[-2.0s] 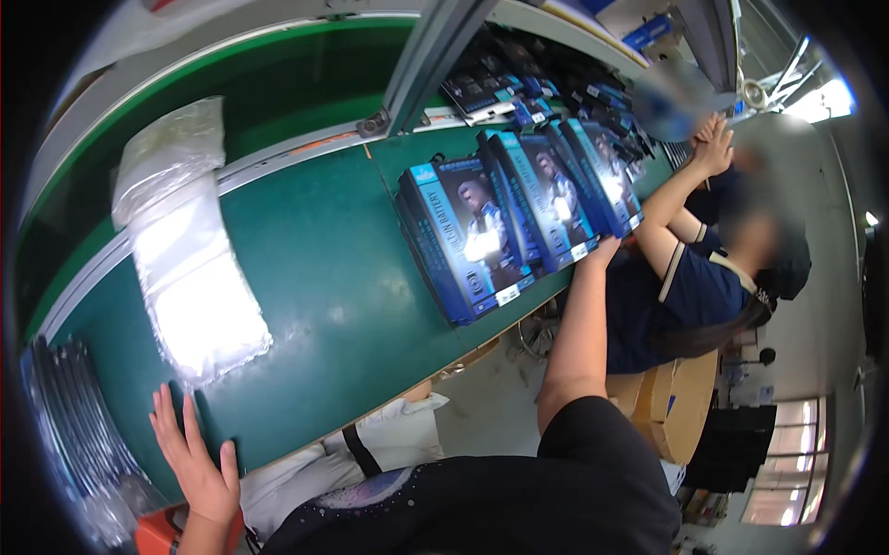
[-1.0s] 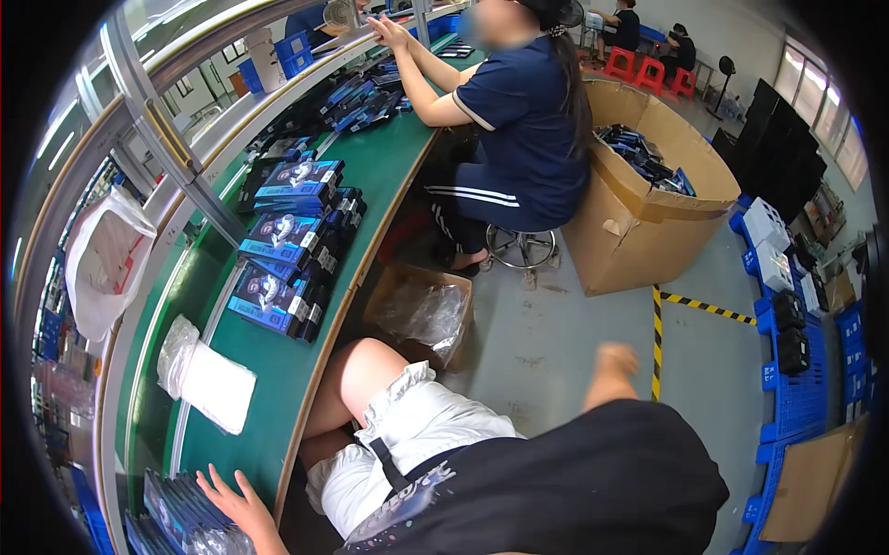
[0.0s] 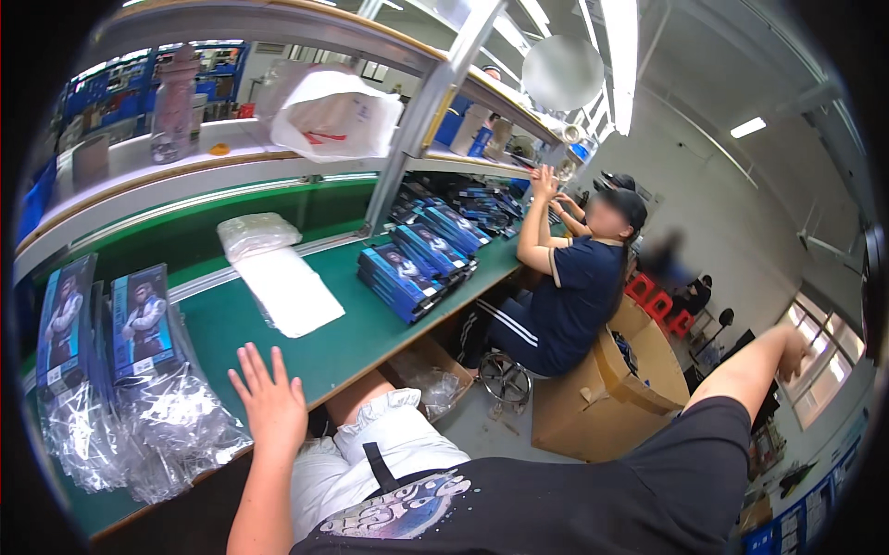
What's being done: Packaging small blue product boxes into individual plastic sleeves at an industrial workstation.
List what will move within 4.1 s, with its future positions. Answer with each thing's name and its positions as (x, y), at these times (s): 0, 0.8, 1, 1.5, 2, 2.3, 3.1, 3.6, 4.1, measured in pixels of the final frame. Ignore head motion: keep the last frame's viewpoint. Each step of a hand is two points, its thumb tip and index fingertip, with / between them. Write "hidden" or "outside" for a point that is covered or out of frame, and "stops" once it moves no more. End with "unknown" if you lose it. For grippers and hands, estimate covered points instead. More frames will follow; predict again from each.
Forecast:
blue battery box: (400, 269) (400, 269) (400, 269) (400, 269) (386, 272) (387, 267) (347, 323) (331, 335) (342, 334)
left hand: (292, 383)/(269, 351) (285, 384)/(267, 358) (279, 381)/(254, 355) (278, 331)/(286, 314) (289, 326)/(297, 319) (283, 321)/(292, 311) (283, 314)/(284, 311) (281, 310)/(283, 302) (291, 305)/(294, 297)
right hand: (798, 327)/(794, 345) outside (357, 138)/(363, 106) (354, 273)/(366, 247) (367, 289)/(376, 254) (401, 245)/(363, 237) (339, 301)/(315, 300) (336, 312)/(332, 291) (343, 304)/(336, 294)

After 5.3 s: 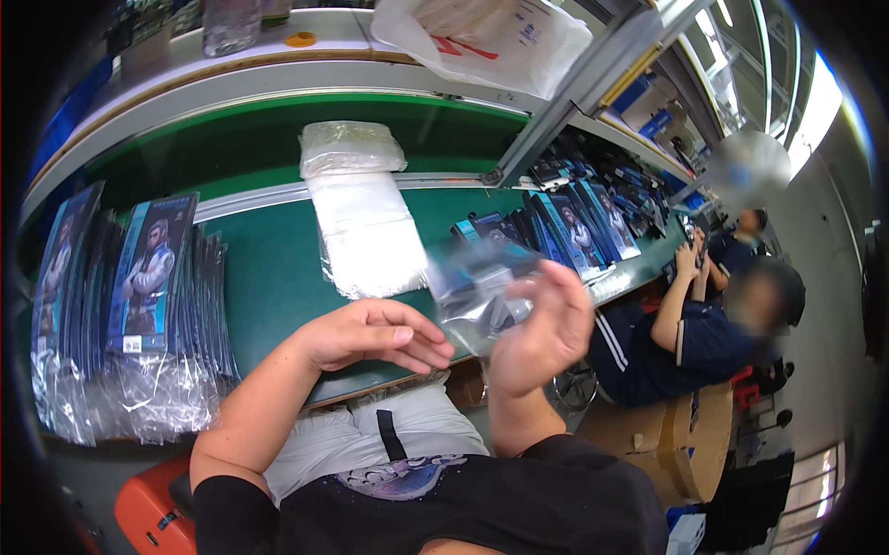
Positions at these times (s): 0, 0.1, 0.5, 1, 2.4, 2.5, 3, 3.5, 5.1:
blue battery box: (483, 275) (521, 309) (404, 284) (135, 249) hidden hidden hidden hidden hidden
blue battery box: (486, 232) (486, 232) (486, 232) (486, 232) (413, 335) (427, 336) (416, 330) (400, 338) hidden
blue battery box: hidden hidden hidden hidden (512, 269) (512, 269) (512, 269) (512, 269) (493, 270)
clear plastic sleeve: (479, 291) (506, 317) (397, 302) (129, 274) hidden hidden hidden hidden hidden
clear plastic sleeve: hidden hidden hidden (417, 242) (369, 229) (371, 232) (375, 240) (380, 287) hidden
left hand: (408, 329)/(439, 331) (405, 328)/(442, 332) (328, 334)/(328, 267) (148, 296)/(134, 251) (355, 287)/(362, 272) (354, 283)/(359, 270) (358, 291)/(371, 275) (349, 275)/(366, 267) (188, 279)/(180, 223)
right hand: (535, 291)/(551, 265) (548, 303)/(557, 284) (390, 402)/(385, 361) (459, 302)/(458, 289) (419, 302)/(390, 279) (427, 305)/(400, 283) (419, 299)/(423, 269) (397, 347)/(398, 303) (450, 293)/(488, 247)

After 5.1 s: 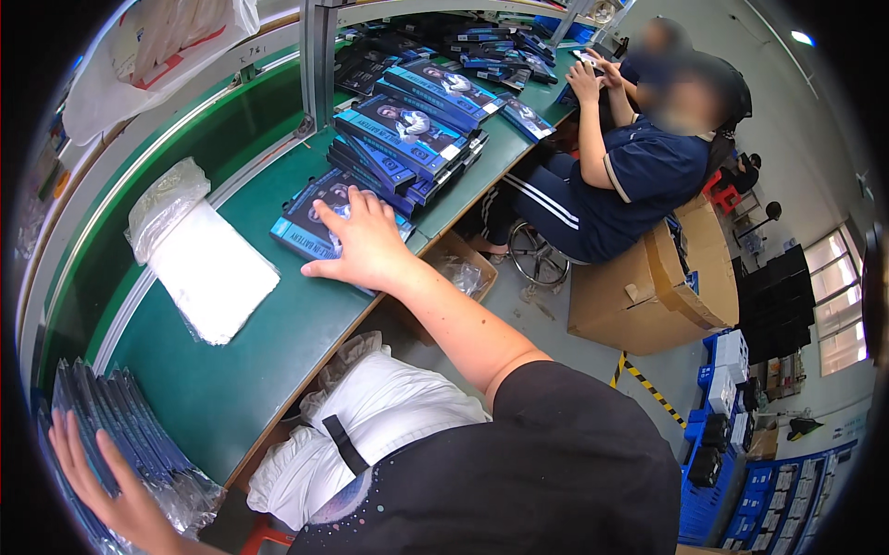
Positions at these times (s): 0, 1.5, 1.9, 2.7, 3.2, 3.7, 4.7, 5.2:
blue battery box: (338, 222) (279, 344) (280, 352) (265, 400) (290, 335) (252, 359) (79, 483) hidden
clear plastic sleeve: (211, 271) (211, 264) (208, 268) (225, 371) (279, 349) (253, 371) (91, 491) hidden
left hand: (95, 440)/(67, 411) (200, 330)/(199, 319) (200, 347)/(201, 333) (197, 381)/(211, 358) (265, 422)/(281, 368) (230, 427)/(215, 357) (87, 460)/(60, 440) (223, 334)/(225, 317)
right hand: (311, 272)/(325, 200) (263, 314)/(236, 299) (262, 328)/(249, 286) (269, 402)/(266, 379) (332, 307)/(300, 302) (308, 299)/(294, 279) (330, 267)/(358, 208) (333, 237)/(317, 229)

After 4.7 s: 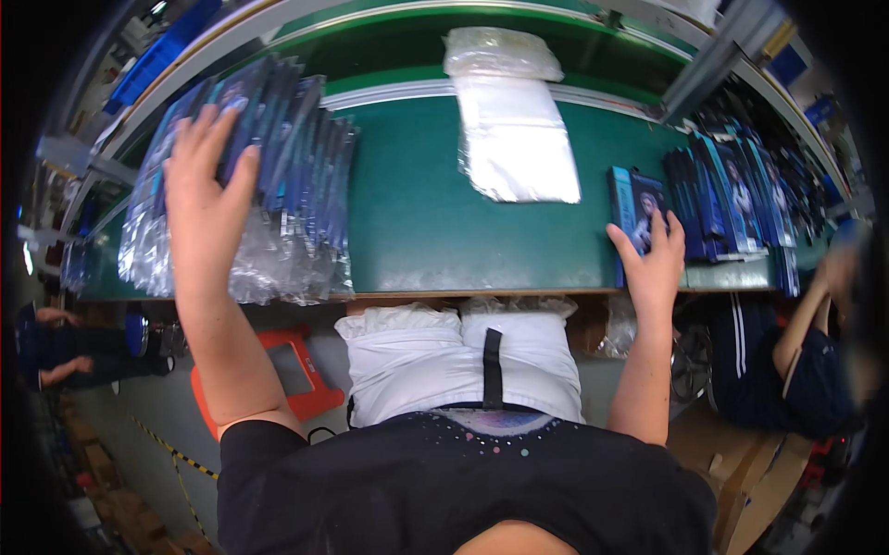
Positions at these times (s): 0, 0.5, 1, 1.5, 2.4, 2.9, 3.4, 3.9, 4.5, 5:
blue battery box: (643, 215) (648, 226) (546, 282) (543, 263) (521, 266) (516, 229) (553, 305) (567, 353) (547, 326) (564, 328)
clear plastic sleeve: (515, 139) (511, 137) (518, 133) (509, 136) (517, 170) (487, 193) (565, 233) (593, 357) (604, 346) (629, 329)
left hand: (247, 148)/(232, 108) (493, 190)/(508, 180) (494, 171)/(498, 162) (471, 178)/(478, 177) (493, 184)/(515, 187) (458, 133)/(479, 138) (558, 273)/(555, 248) (591, 337)/(585, 323) (539, 326)/(544, 290) (554, 337)/(558, 294)
right hand: (611, 231)/(660, 212) (663, 221)/(638, 200) (562, 255)/(530, 202) (554, 241)/(542, 191) (543, 256)/(540, 254) (523, 333)/(566, 234) (645, 340)/(614, 266) (612, 367)/(611, 362) (612, 351)/(623, 361) (619, 331)/(617, 330)

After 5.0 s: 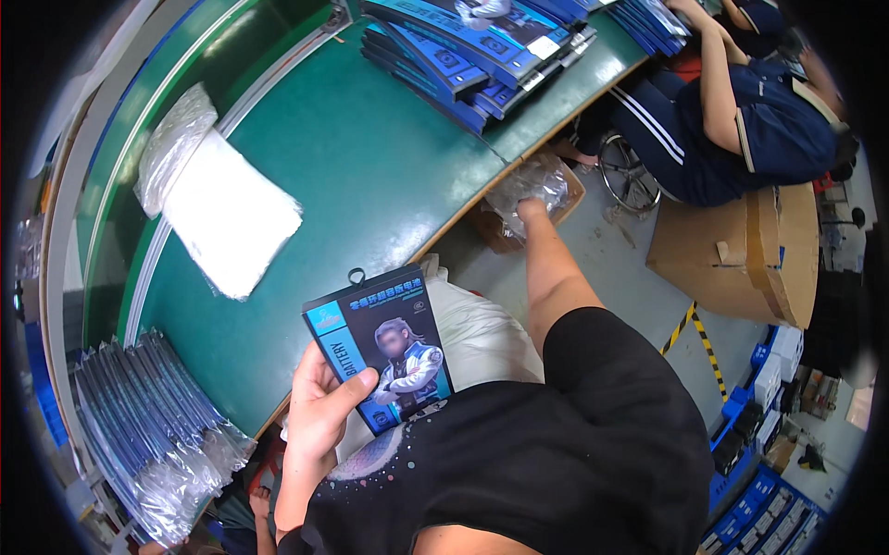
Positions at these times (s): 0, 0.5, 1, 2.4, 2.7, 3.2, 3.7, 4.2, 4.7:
blue battery box: (383, 350) (379, 290) (316, 245) (354, 314) (335, 347) (323, 327) (316, 328) (302, 317) (307, 323)
clear plastic sleeve: hidden (207, 235) (207, 235) (210, 231) (213, 235) (220, 227) (227, 223) (213, 236) (213, 254)
left hand: (375, 374)/(355, 320) (370, 310)/(350, 258) (245, 300)/(223, 262) (254, 278)/(251, 271) (253, 278)/(251, 274) (236, 284)/(238, 280) (215, 294)/(214, 284) (222, 318)/(215, 303) (237, 341)/(235, 327)
right hand: (518, 207)/(517, 206) (455, 291)/(441, 293) (357, 223)/(326, 200) (362, 267)/(314, 246) (328, 306)/(290, 271) (311, 291)/(287, 271) (298, 287)/(277, 263) (297, 291)/(286, 226) (293, 297)/(281, 244)

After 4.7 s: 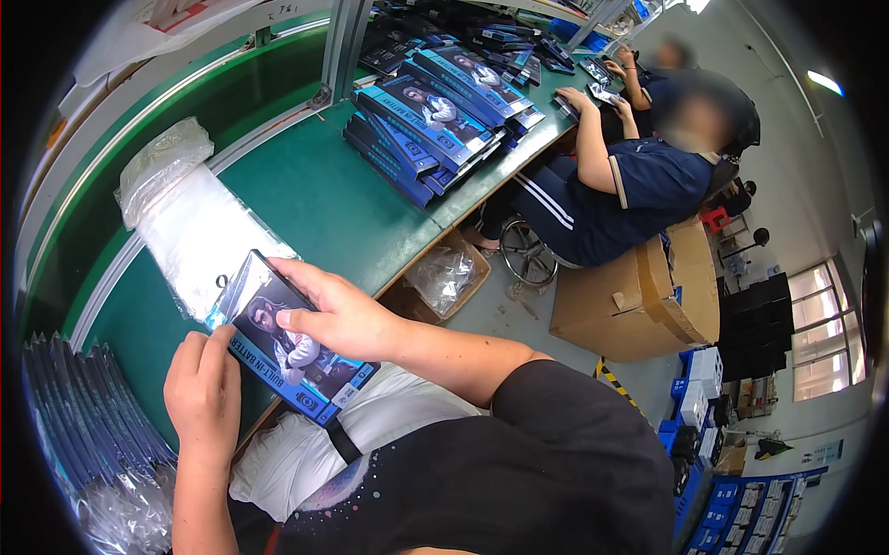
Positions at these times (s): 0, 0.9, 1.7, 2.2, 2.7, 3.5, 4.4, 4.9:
blue battery box: (294, 337) (233, 275) (284, 379) (262, 406) (158, 377) stops
blue battery box: (475, 80) (475, 80) (475, 80) (475, 80) (477, 74) (395, 220) (312, 360) (327, 346)
clear plastic sleeve: (219, 257) (241, 306) (276, 397) (255, 419) (163, 393) stops
clear plastic sleeve: hidden hidden hidden (215, 259) (215, 259) (230, 251) (240, 247) (231, 263)
left hand: (215, 353)/(222, 333) (277, 374)/(311, 340) (237, 430)/(243, 368) (221, 468)/(229, 399) (205, 397)/(162, 365) (248, 304)/(239, 304) (213, 311)/(214, 312) (228, 342)/(233, 319)
right hand: (280, 317)/(270, 271) (300, 341)/(302, 212) (329, 284)/(317, 277) (318, 321)/(326, 322) (451, 38)/(494, 6) (407, 181)/(336, 236) (300, 334)/(270, 305) (311, 322)/(294, 269)

